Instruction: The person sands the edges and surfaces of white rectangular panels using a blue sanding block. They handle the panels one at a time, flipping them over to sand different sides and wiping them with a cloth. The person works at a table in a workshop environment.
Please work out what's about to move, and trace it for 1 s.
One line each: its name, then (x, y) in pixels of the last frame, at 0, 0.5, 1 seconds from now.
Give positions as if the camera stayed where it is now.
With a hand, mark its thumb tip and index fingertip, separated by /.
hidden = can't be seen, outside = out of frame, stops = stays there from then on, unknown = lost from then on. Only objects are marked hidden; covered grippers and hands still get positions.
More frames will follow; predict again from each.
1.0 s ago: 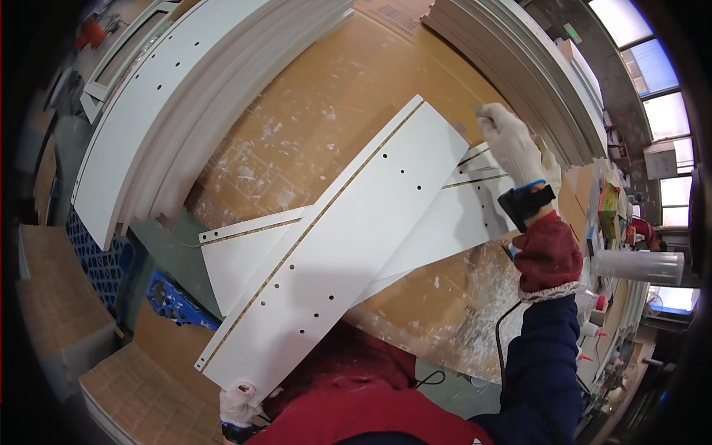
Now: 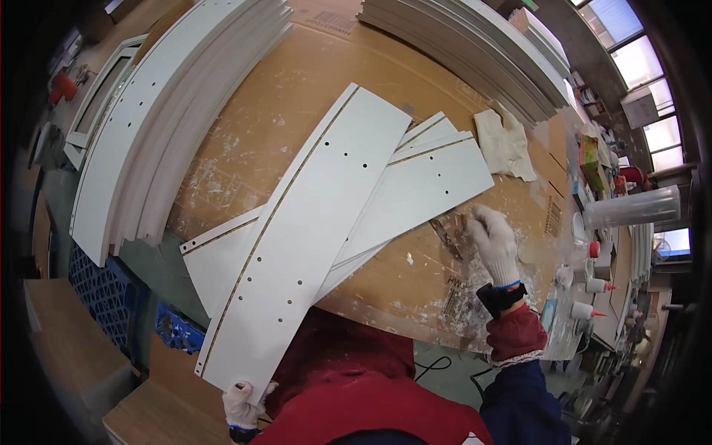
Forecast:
small gray scraper blade: hidden (490, 197) (390, 61)
left hand: (245, 384)/(250, 369) (250, 388)/(251, 371) (259, 394)/(259, 377)
right hand: (472, 225)/(477, 211) (490, 209)/(491, 192) (377, 71)/(377, 58)

